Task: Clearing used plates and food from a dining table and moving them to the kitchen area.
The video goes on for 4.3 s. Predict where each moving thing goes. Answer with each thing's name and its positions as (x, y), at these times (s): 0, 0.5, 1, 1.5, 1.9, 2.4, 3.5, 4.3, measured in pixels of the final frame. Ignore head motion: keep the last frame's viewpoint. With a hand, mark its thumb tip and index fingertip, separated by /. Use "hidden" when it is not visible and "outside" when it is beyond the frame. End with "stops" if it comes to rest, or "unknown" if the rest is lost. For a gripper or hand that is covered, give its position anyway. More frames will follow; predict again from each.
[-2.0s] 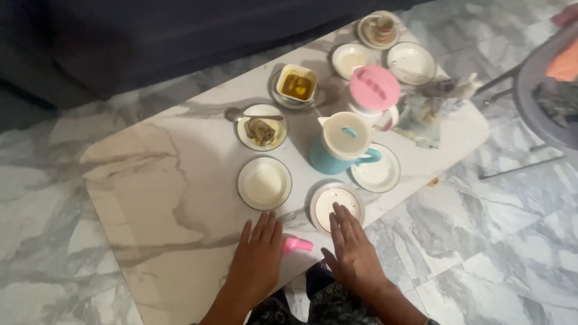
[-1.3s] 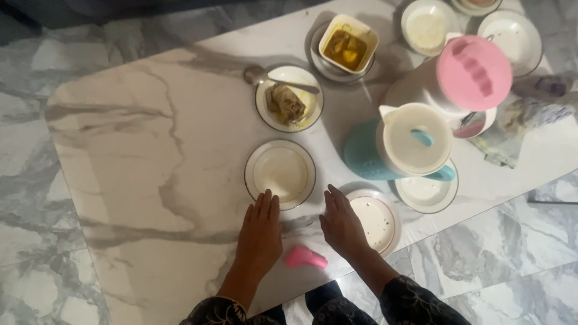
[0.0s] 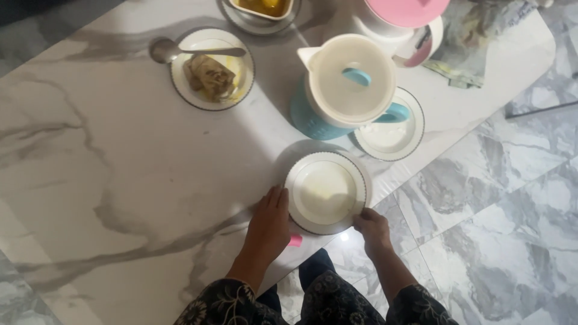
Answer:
white plate with dark rim and white crumbs: (390, 126) (390, 126) (393, 122) (375, 174) (253, 176) (205, 151) stops
white plate with patterned rim: (257, 18) (257, 18) (257, 18) (257, 18) (257, 18) (257, 18) (252, 4) (224, 24)
square container of yellow curry: (260, 5) (260, 5) (260, 5) (260, 5) (260, 5) (260, 5) outside (237, 8)
left hand: (286, 217)/(283, 190) (305, 203)/(310, 178) (308, 187)/(312, 164) (291, 186)/(291, 163) (219, 202)/(218, 174) (186, 194)/(185, 164) (190, 110)/(189, 81) (174, 131)/(169, 113)
right hand: (355, 219)/(352, 216) (373, 195)/(381, 187) (388, 156)/(387, 157) (395, 207)/(393, 202) (289, 193)/(288, 191) (252, 163)/(249, 164) (273, 35)/(271, 35) (260, 61)/(265, 62)

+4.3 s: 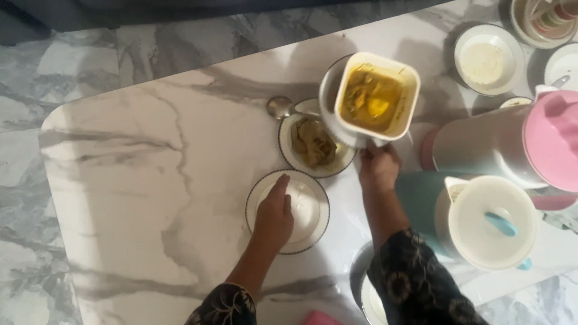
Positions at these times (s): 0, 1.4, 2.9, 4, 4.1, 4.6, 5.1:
white plate with dark rim and yellowish smear: (372, 298) (399, 284) outside outside outside outside outside
white plate with patterned rim: (359, 107) (337, 306) outside outside outside outside outside
square container of yellow curry: (376, 97) (342, 307) outside outside outside outside outside
left hand: (288, 196)/(287, 176) (284, 281)/(292, 272) outside outside outside outside outside
right hand: (372, 143)/(377, 145) (424, 313)/(447, 314) outside outside outside outside outside

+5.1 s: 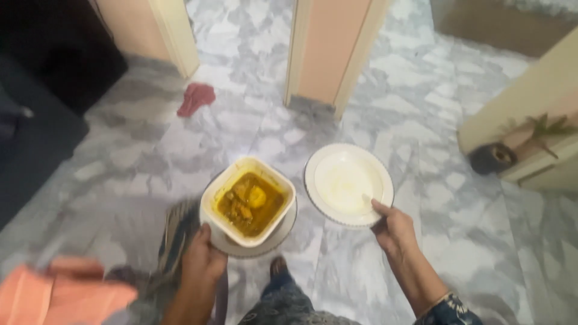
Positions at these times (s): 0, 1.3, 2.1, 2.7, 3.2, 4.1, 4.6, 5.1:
white plate with dark rim and yellowish smear: (349, 185) outside outside outside outside outside outside outside
white plate with patterned rim: (248, 217) outside outside outside outside outside outside outside
square container of yellow curry: (248, 201) outside outside outside outside outside outside outside
left hand: (204, 226)/(214, 217) outside outside outside outside outside outside outside
right hand: (374, 204)/(370, 201) outside outside outside outside outside outside outside

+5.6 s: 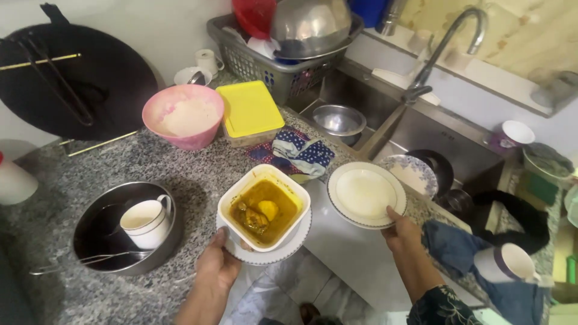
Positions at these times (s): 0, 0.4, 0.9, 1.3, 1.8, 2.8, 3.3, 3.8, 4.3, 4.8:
white plate with dark rim and yellowish smear: (366, 195) (361, 176) (355, 158) stops
white plate with patterned rim: (265, 226) (265, 208) (259, 216) (253, 230) (247, 238) (240, 229) (244, 221) (245, 221) (240, 221) (251, 208)
square container of yellow curry: (264, 208) (262, 193) (252, 202) (246, 216) (241, 224) (236, 216) (241, 208) (242, 209) (236, 210) (248, 196)
blue patterned cloth: (294, 152) (294, 152) (289, 148) (286, 150) (184, 157) (85, 215) stops
pink bowl of flour: (184, 116) (184, 116) (184, 116) (184, 116) (184, 116) (133, 147) (128, 148) stops
plastic box with yellow lid: (249, 110) (249, 110) (249, 110) (249, 110) (249, 110) (249, 110) (249, 112) (246, 112) (199, 122) (197, 124)
small brown food scrap: (247, 246) (250, 231) (247, 241) (243, 256) (238, 266) (232, 256) (235, 247) (237, 249) (233, 250) (243, 233)
left hand: (221, 232)/(227, 225) (225, 221)/(232, 213) (216, 236)/(224, 226) (211, 255)/(218, 244) (205, 266)/(214, 254) (201, 258)/(208, 245) (203, 248)/(210, 237) (206, 249)/(212, 237) (201, 253)/(208, 241) (214, 230)/(221, 221)
right hand: (389, 208)/(393, 204) (384, 189)/(386, 186) (291, 171)/(293, 150) (287, 158)/(283, 154) (195, 145)/(187, 138) (182, 158)/(166, 149) (247, 137)/(238, 133) (238, 144)/(236, 137) (214, 151)/(195, 148) (262, 165)/(265, 173)

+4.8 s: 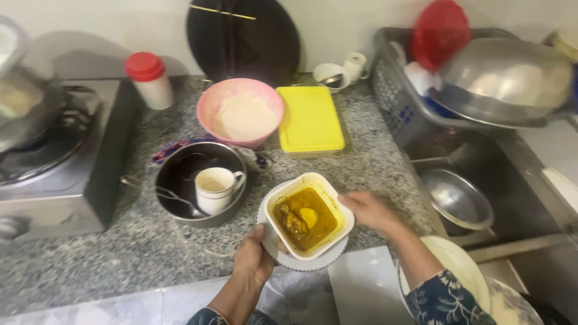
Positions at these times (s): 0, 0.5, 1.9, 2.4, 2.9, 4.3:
white plate with patterned rim: (303, 231) (334, 233) (311, 223) (311, 223) (311, 223) hidden
square container of yellow curry: (308, 216) (349, 199) (316, 199) (232, 232) outside outside
small brown food scrap: (282, 246) (315, 241) (275, 237) (134, 293) outside hidden
left hand: (260, 226)/(272, 220) (294, 221)/(304, 219) (268, 217)/(275, 223) (184, 262)/(183, 281) outside unknown
right hand: (340, 197)/(338, 205) (386, 209)/(382, 207) (352, 205)/(347, 203) (278, 221)/(273, 223) (43, 254)/(48, 256) outside

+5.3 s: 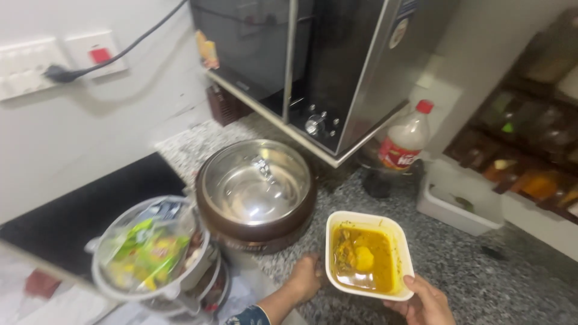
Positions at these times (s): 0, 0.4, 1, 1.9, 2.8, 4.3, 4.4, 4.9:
square container of yellow curry: (368, 256) (376, 234) (324, 169) (287, 166) (234, 45) (253, 34) stops
black microwave door: (246, 50) (246, 50) (259, 51) (189, 59) outside outside outside (51, 23)
left hand: (324, 275)/(320, 256) (309, 163)/(306, 158) (311, 105)/(297, 97) (199, 130)/(154, 94) (218, 71)/(203, 43) (2, 65)/outside outside (56, 91)/(81, 64)
right hand: (409, 277)/(396, 270) (417, 263)/(406, 258) (357, 202)/(355, 200) (314, 196)/(319, 194) (265, 56)/(270, 63) (87, 93)/(69, 56) (87, 96)/(70, 62) (128, 97)/(154, 54)

